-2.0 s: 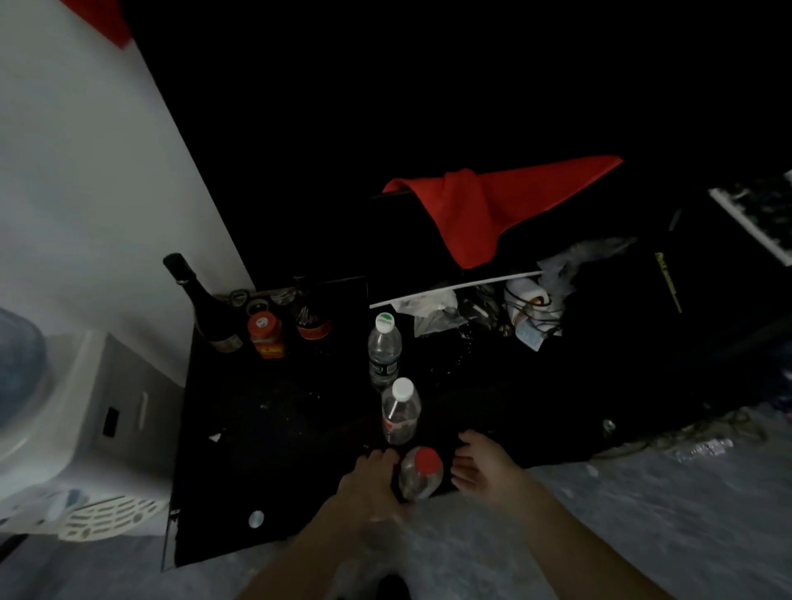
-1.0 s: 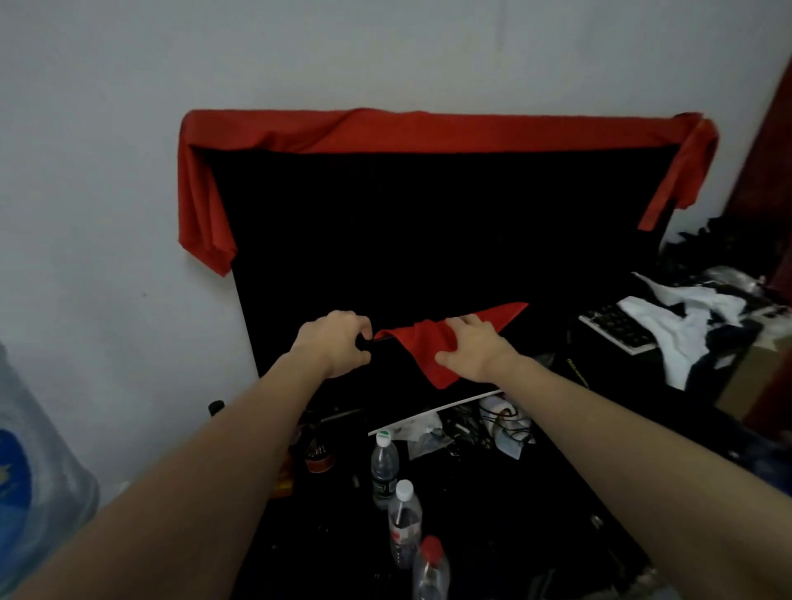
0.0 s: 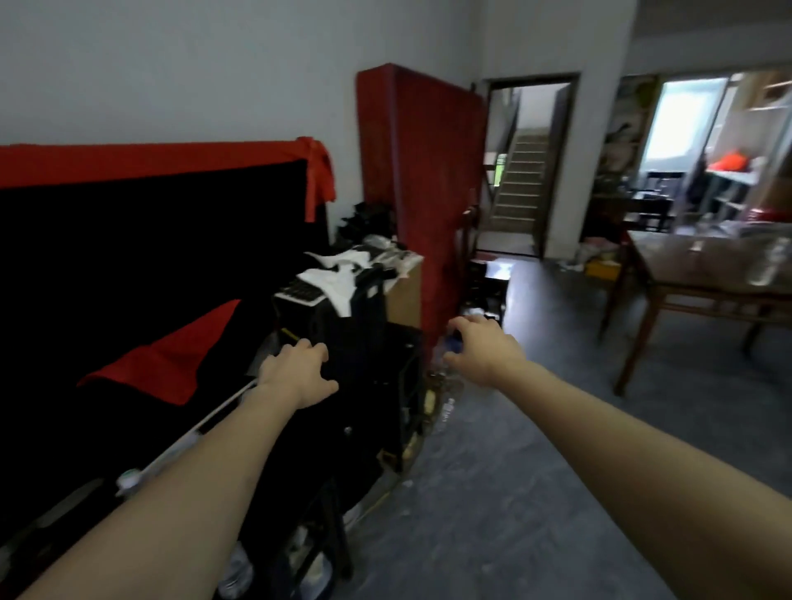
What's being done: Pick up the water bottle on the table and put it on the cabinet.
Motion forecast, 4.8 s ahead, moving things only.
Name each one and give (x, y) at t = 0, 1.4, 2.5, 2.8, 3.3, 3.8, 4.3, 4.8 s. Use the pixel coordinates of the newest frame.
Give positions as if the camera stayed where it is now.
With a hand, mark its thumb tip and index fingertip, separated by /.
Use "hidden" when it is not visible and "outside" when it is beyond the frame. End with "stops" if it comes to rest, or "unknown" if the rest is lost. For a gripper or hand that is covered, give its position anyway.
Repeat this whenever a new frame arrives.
left hand: (337, 380)/(325, 354) outside (767, 328)/(757, 296) (779, 302)/(766, 280) (763, 284)/(744, 270) (741, 261)/(729, 250) (753, 264)/(741, 255) (748, 267)/(735, 261)
right hand: (442, 354)/(449, 325) outside outside outside (784, 286)/outside (768, 266)/(785, 259) (789, 260)/outside (778, 264)/(788, 258)

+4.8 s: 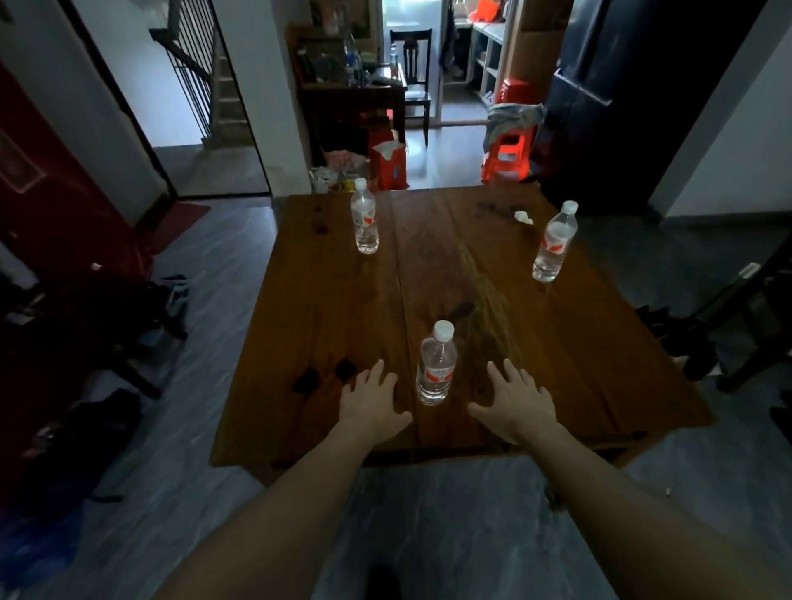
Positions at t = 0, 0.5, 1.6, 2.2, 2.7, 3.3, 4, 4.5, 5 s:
white-capped water bottle with red label: (436, 365) (436, 365) (418, 334) (396, 317) (357, 300) (218, 379) hidden hidden hidden
left hand: (410, 412)/(394, 371) (422, 405)/(409, 359) (426, 355)/(417, 315) (406, 331)/(393, 304) (371, 314)/(352, 286) (258, 379)/(211, 377) unknown
right hand: (466, 401)/(491, 358) (458, 380)/(482, 343) (433, 379)/(429, 363) (414, 367)/(406, 359) (378, 343)/(372, 342) (273, 405)/(259, 417) unknown

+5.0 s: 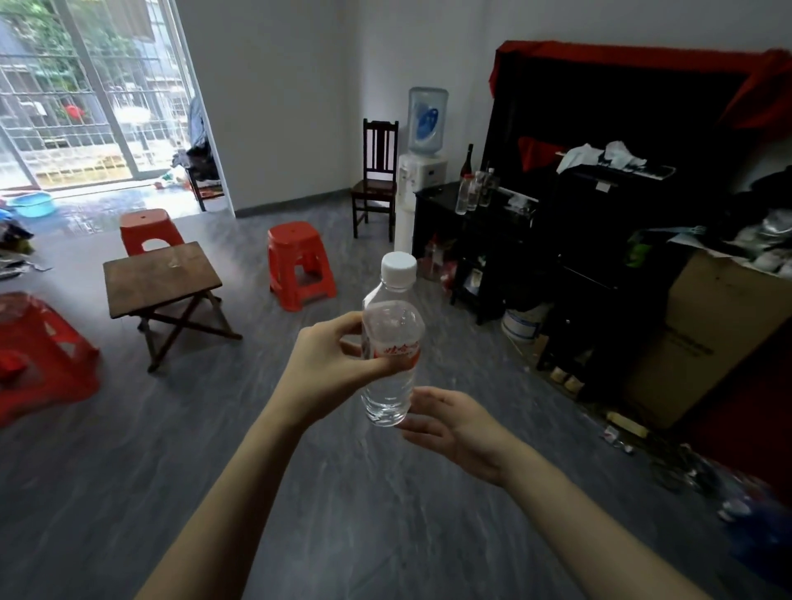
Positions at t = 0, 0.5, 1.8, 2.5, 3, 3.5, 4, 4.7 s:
white-capped water bottle with red label: (391, 341) (377, 256) (388, 125) (389, 113) (398, 110) (422, 105) (436, 124) (449, 158)
left hand: (411, 359)/(397, 319) (390, 266)/(381, 244) (393, 133)/(392, 126) (391, 119)/(389, 114) (401, 115)/(400, 112) (424, 108)/(423, 107) (437, 127)/(438, 126) (447, 159)/(452, 159)
right hand: (409, 397)/(396, 399) (393, 316)/(381, 317) (395, 170)/(391, 172) (392, 144)/(390, 146) (401, 140)/(399, 142) (421, 130)/(421, 133) (435, 141)/(435, 143) (446, 175)/(447, 178)

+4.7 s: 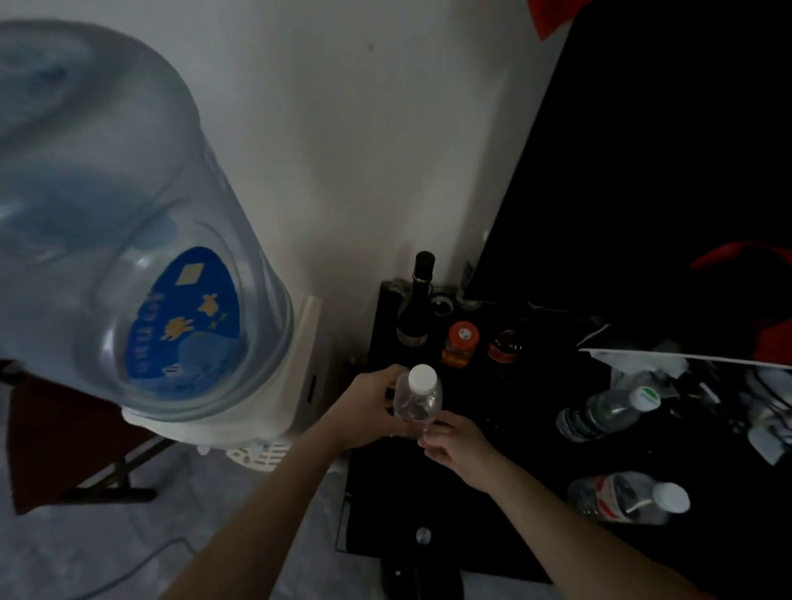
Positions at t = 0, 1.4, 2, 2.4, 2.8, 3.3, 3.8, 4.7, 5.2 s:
left hand: (428, 426)/(418, 379) (397, 400)/(411, 332) (627, 336)/(566, 225) outside/(769, 436) outside unknown
right hand: (425, 438)/(420, 422) (453, 409)/(456, 396) (676, 353)/(747, 253) outside unknown

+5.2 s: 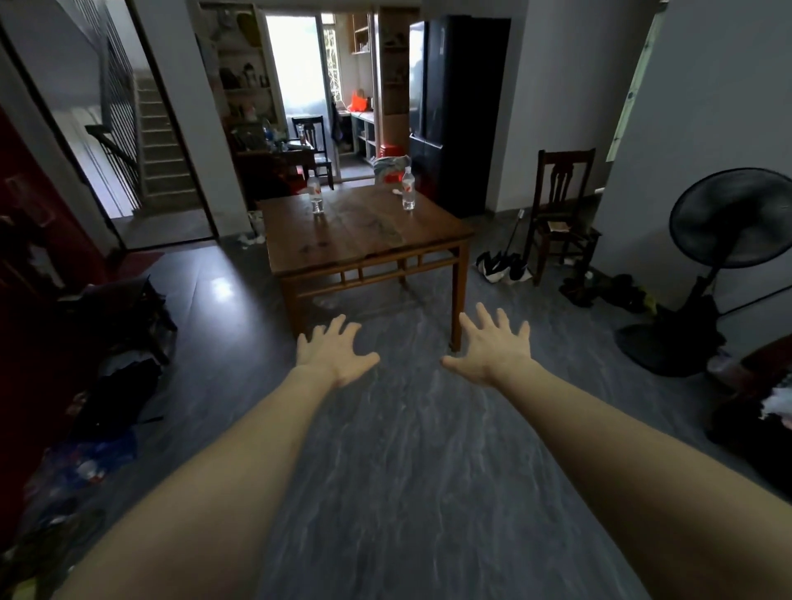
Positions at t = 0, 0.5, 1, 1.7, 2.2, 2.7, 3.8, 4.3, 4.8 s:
white-capped water bottle with red label: (408, 189) (408, 189) (408, 189) (408, 189) (408, 189) (408, 189) (408, 188) (407, 176) (408, 157)
left hand: (378, 352)/(357, 321) (374, 275)/(358, 259) (374, 238)/(363, 230) (389, 201)/(378, 198) (389, 187)/(380, 186) (400, 192)/(393, 190) (414, 195)/(402, 188) (412, 180)/(404, 175) (412, 161)/(405, 156)
right hand: (438, 356)/(462, 309) (417, 275)/(432, 246) (400, 239)/(412, 221) (410, 201)/(419, 191) (404, 184)/(412, 175) (416, 184)/(422, 177) (418, 201)/(419, 197) (417, 201)/(417, 196) (418, 177)/(411, 183)

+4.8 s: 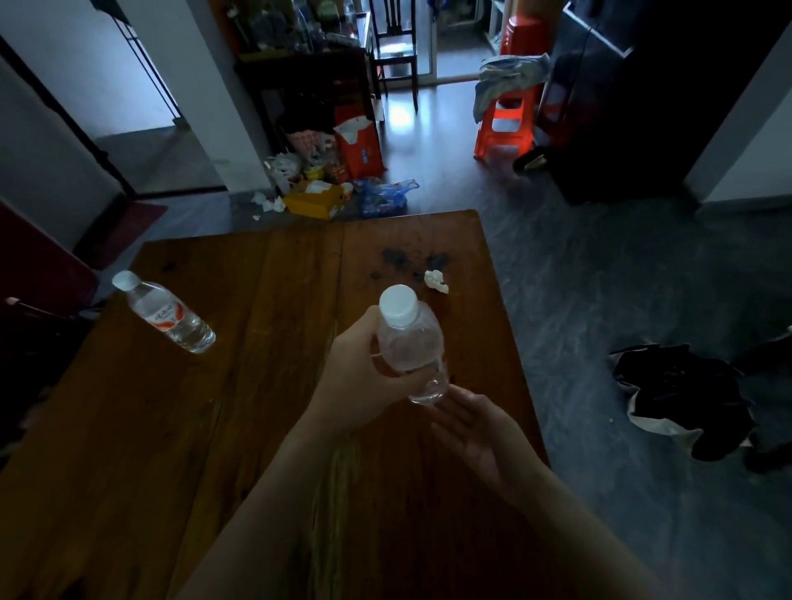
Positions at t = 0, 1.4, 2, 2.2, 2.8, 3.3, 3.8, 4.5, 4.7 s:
right hand: (458, 397)/(436, 386) outside unknown

